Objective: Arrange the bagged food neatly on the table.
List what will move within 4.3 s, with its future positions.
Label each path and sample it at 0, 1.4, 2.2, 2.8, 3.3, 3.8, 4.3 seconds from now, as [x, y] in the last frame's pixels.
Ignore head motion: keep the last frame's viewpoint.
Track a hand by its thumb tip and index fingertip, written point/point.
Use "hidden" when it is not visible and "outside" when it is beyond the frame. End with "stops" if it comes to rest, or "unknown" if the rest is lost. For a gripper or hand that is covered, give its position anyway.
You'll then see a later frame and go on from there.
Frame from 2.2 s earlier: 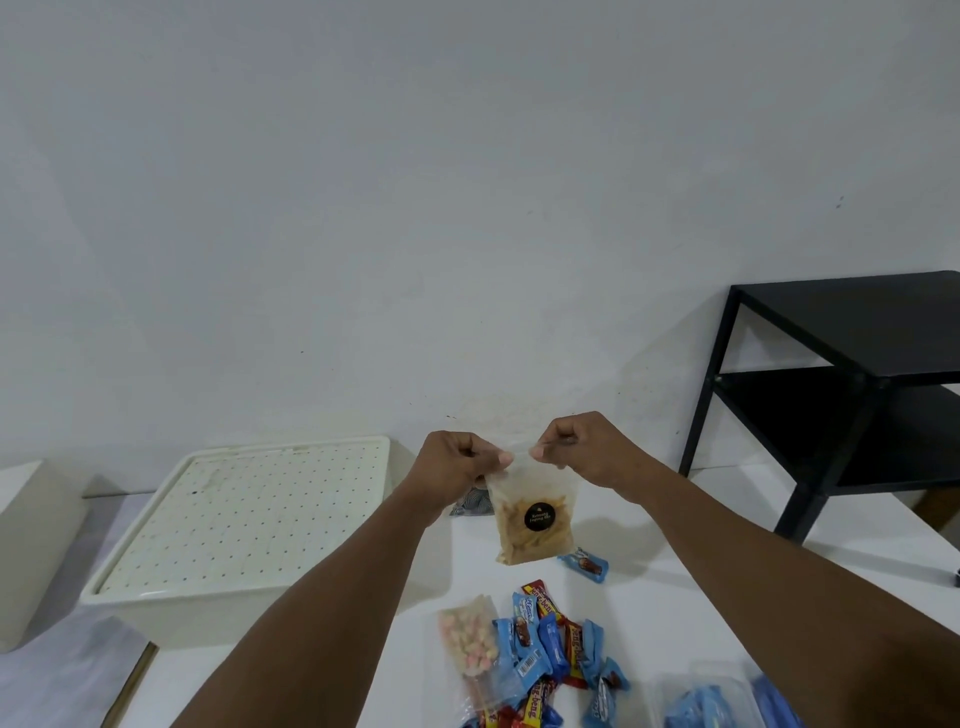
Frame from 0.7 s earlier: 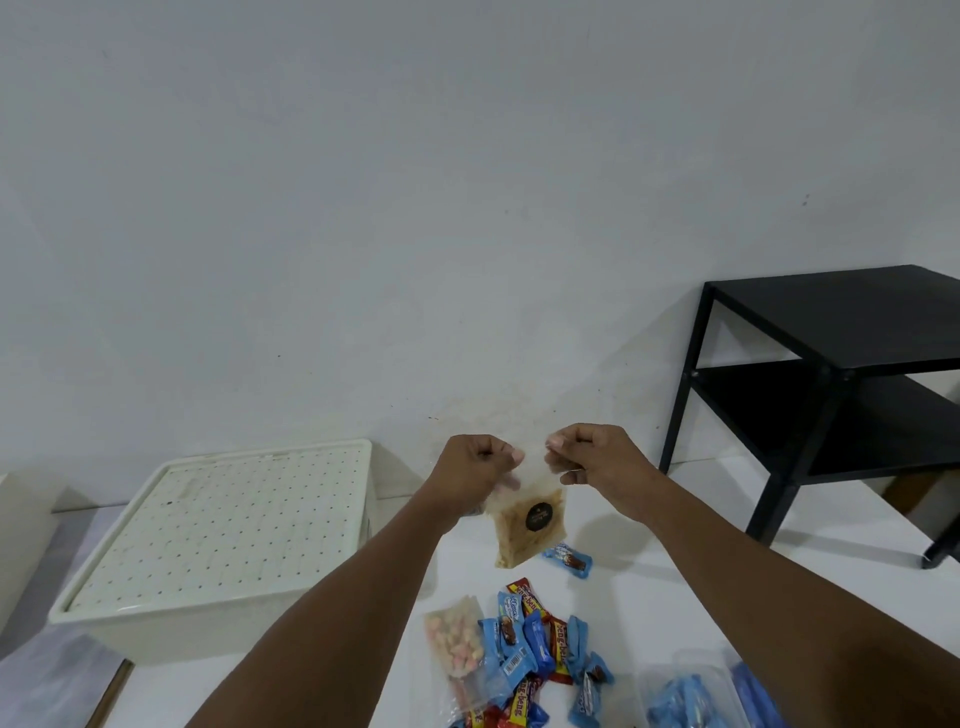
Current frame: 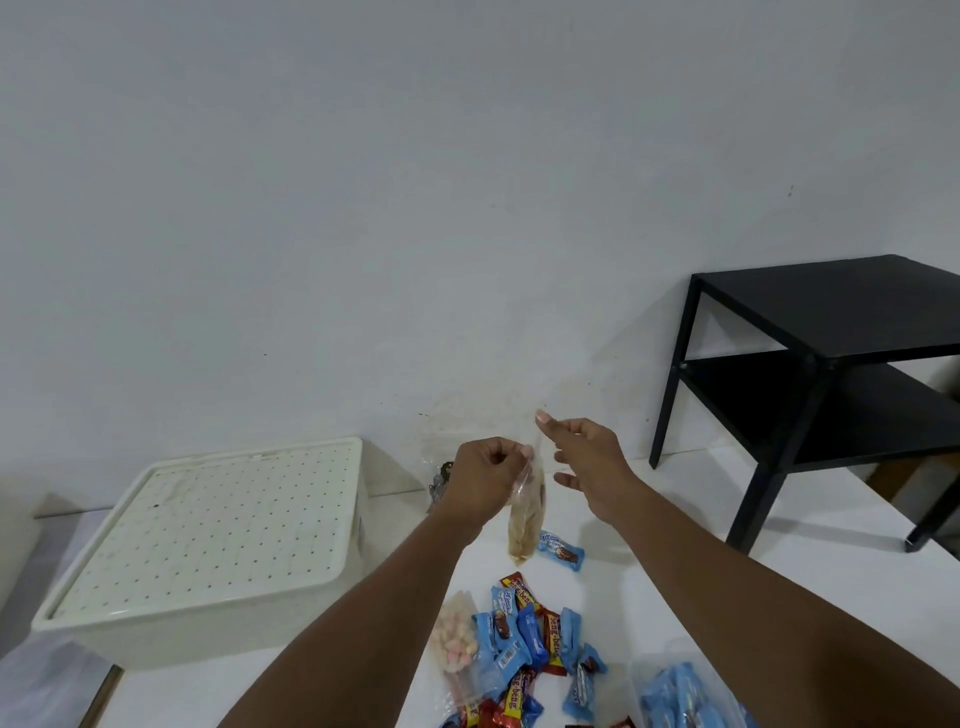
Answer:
bag of orange-brown snack sticks: [526, 513] [538, 513] [552, 484] [545, 471] [542, 477] [539, 497] [539, 497]
left hand: [526, 447]/[531, 466] [515, 465]/[518, 474] [513, 468]/[514, 467] [514, 451]/[499, 443] [500, 493]/[490, 488] [435, 672]/[412, 663] [431, 669]/[426, 644]
right hand: [540, 415]/[547, 432] [567, 457]/[557, 435] [574, 462]/[566, 466] [563, 453]/[557, 444] [546, 483]/[537, 479] [495, 640]/[505, 642] [493, 657]/[490, 650]

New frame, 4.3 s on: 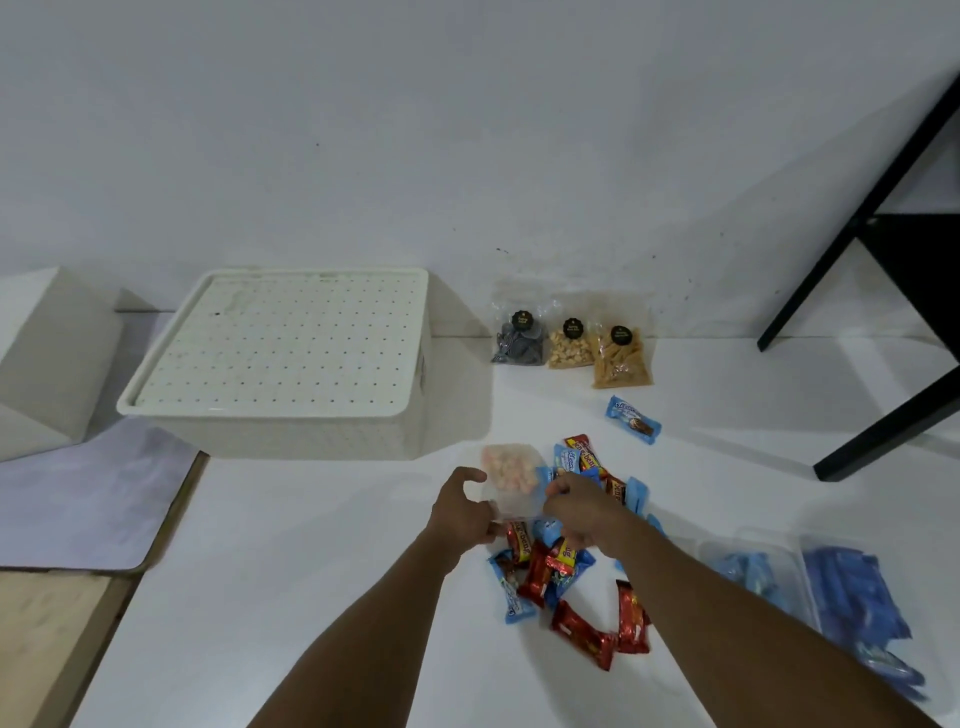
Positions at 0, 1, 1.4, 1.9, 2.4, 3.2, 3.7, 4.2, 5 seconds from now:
bag of pink and white sweets: [513, 477] [558, 340] [594, 327] [611, 319] [608, 331] [597, 344] [606, 353] [619, 357] [622, 351]
left hand: [490, 510]/[486, 486] [539, 276]/[534, 281] [565, 238]/[564, 252] [586, 237]/[584, 253] [587, 245]/[592, 255] [611, 243]/[600, 264] [631, 259]/[614, 280] [642, 271]/[611, 295] [593, 279]/[581, 293]
right hand: [554, 510]/[552, 503] [603, 282]/[612, 288] [647, 238]/[645, 252] [673, 232]/[682, 248] [653, 241]/[648, 255] [642, 243]/[638, 256] [659, 247]/[655, 271] [672, 250]/[669, 275] [671, 268]/[670, 278]

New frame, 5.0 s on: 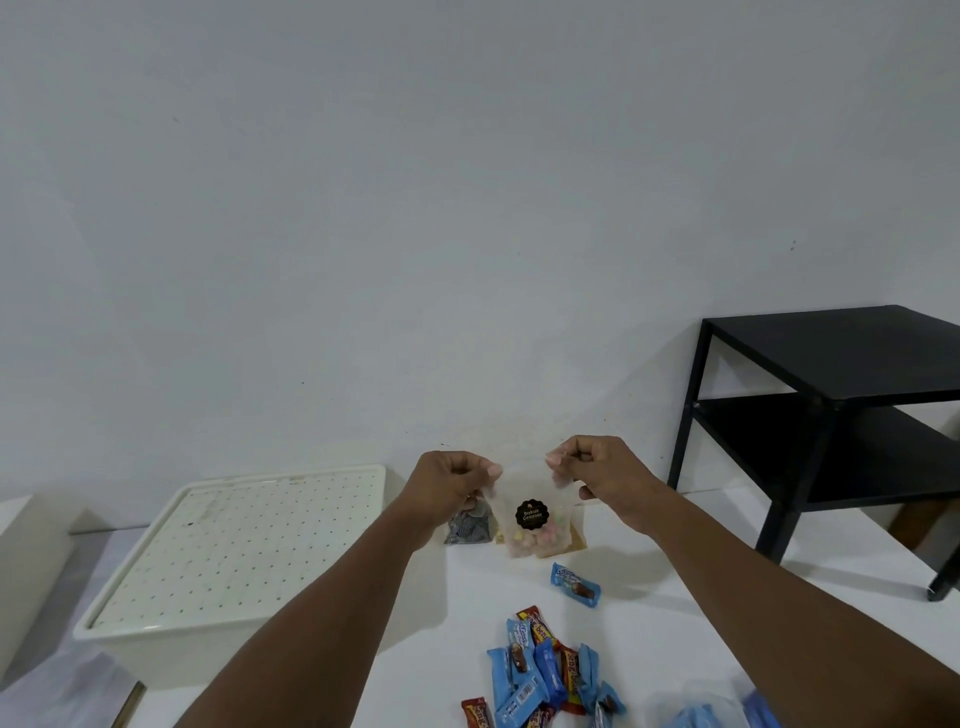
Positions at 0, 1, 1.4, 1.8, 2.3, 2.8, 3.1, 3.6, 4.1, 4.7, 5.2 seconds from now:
bag of pink and white sweets: [534, 518] [544, 524] [539, 522] [533, 534] [540, 530] [550, 546] [542, 527] [548, 530] [545, 534] [556, 525] [597, 506]
left hand: [500, 468]/[496, 478] [531, 476]/[533, 489] [531, 476]/[538, 489] [534, 474]/[535, 495] [534, 477]/[544, 505] [539, 485]/[544, 505] [539, 496]/[544, 510] [527, 496]/[521, 514] [506, 491]/[508, 508] [533, 484]/[532, 498] [573, 489]/[573, 489]
right hand: [547, 457]/[550, 463] [541, 456]/[539, 463] [542, 448]/[535, 456] [545, 444]/[551, 464] [557, 464]/[546, 477] [547, 465]/[545, 493] [559, 469]/[548, 490] [553, 473]/[541, 495] [553, 482]/[550, 494] [571, 523]/[569, 502] [617, 498]/[610, 497]

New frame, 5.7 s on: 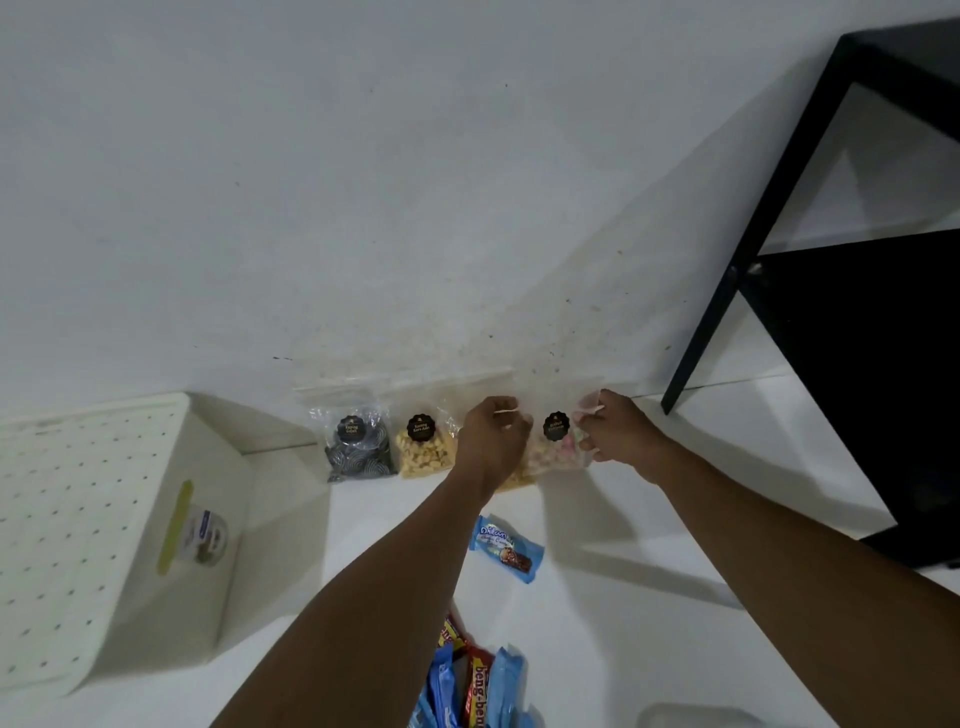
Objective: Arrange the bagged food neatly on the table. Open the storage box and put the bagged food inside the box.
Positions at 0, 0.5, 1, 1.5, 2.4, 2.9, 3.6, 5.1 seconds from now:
white perforated box lid: [63, 540] [63, 540] [63, 540] [63, 540] [63, 540] [63, 540] [63, 540] outside
left hand: [532, 415]/[523, 407] [530, 419]/[503, 397] [482, 588]/[461, 515] outside/[431, 714] outside outside outside outside
right hand: [578, 416]/[579, 412] [564, 409]/[582, 385] [562, 535]/[567, 478] outside/[539, 712] outside outside [60, 660]/[102, 599] [134, 581]/[133, 539]

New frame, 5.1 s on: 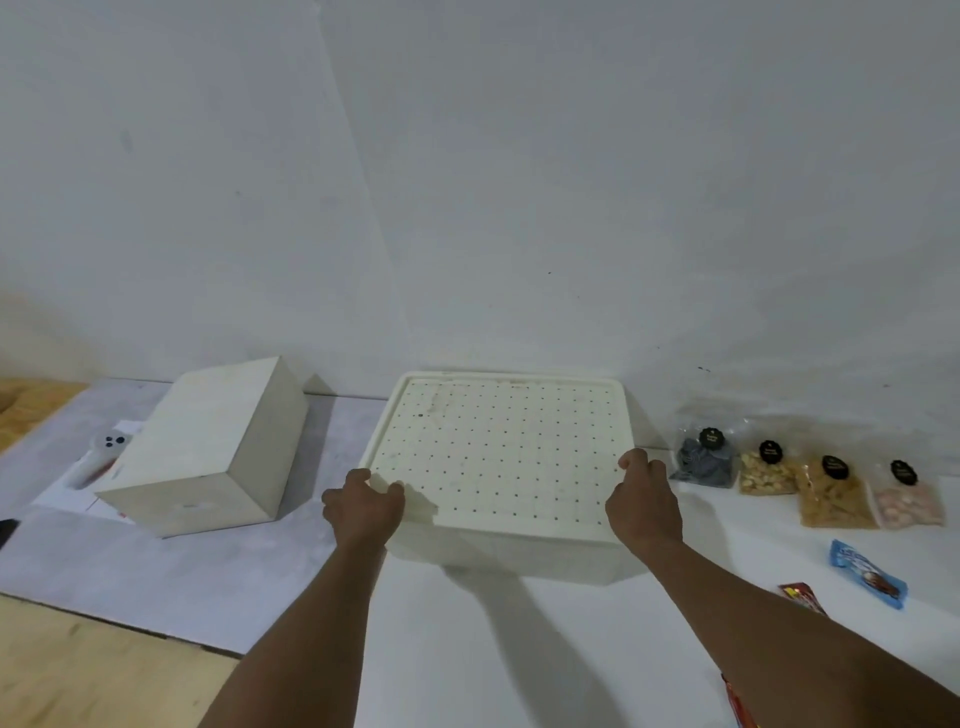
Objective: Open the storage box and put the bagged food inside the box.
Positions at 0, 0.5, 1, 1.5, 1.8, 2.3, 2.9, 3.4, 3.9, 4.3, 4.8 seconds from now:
bag of pink and white sweets: [905, 494] [905, 494] [905, 494] [905, 494] [905, 494] [905, 494] [905, 494] [905, 494] [906, 496] [883, 505] [912, 494]
white perforated box lid: [501, 452] [516, 445] outside outside outside outside outside hidden hidden hidden hidden
left hand: [400, 484]/[366, 476] [382, 492]/[354, 471] outside outside outside outside outside/[761, 686] [904, 544]/[831, 492] [862, 509]/[837, 469] [845, 507]/[835, 469] [836, 513]/[867, 477]
right hand: [631, 493]/[623, 466] [668, 462]/[668, 427] outside/[793, 678] outside outside outside outside outside [946, 501]/[957, 480] [899, 505]/[930, 480] [923, 483]/[954, 468]

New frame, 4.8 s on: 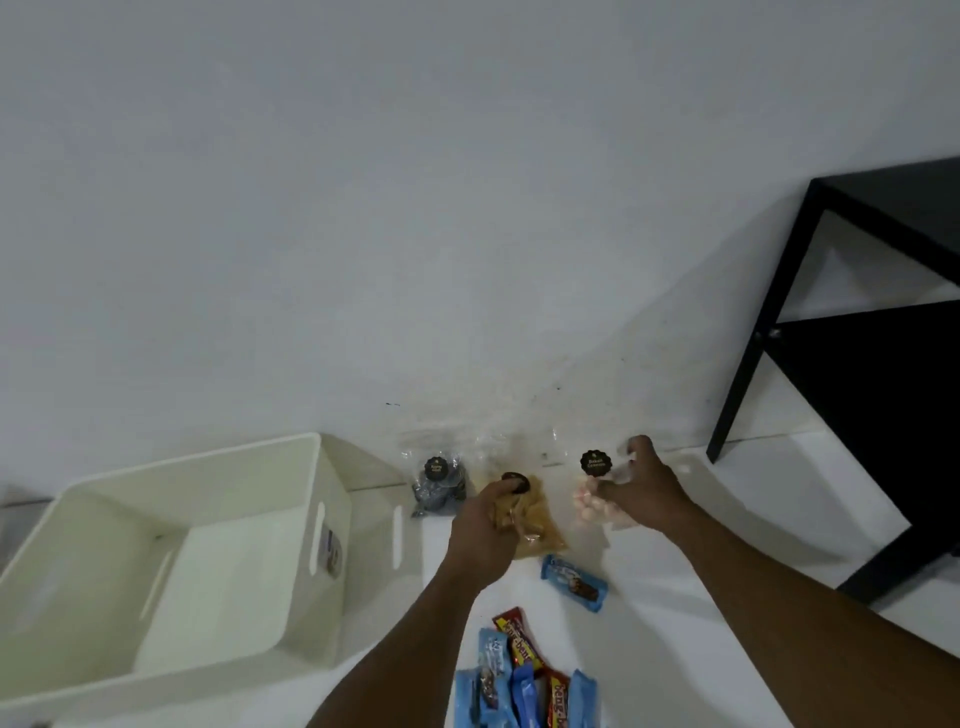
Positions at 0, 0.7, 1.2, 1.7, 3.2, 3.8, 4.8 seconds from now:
bag of orange-brown snack sticks: [526, 513] [150, 492] [213, 533] [248, 529] stops
bag of pink and white sweets: [598, 489] [235, 456] [267, 513] [291, 516] stops
bag of dark grey snacks: [438, 485] [438, 485] [438, 485] [438, 485] [443, 486] [431, 493] [84, 557]
bag of pale yellow nuts: [486, 470] [486, 470] [486, 470] [486, 470] [494, 485] [491, 488] [158, 546]
left hand: [508, 536]/[529, 493] [104, 508]/[100, 492] [169, 542]/[182, 531] [225, 539]/[230, 506] [446, 504]/[440, 482] [426, 505]/[423, 484] [66, 567]/[64, 547]
right hand: [583, 485]/[615, 460] [218, 460]/[214, 431] [271, 516]/[259, 489] [289, 529]/[290, 492] [502, 497]/[499, 476] [504, 488]/[496, 467] [172, 536]/[147, 519]

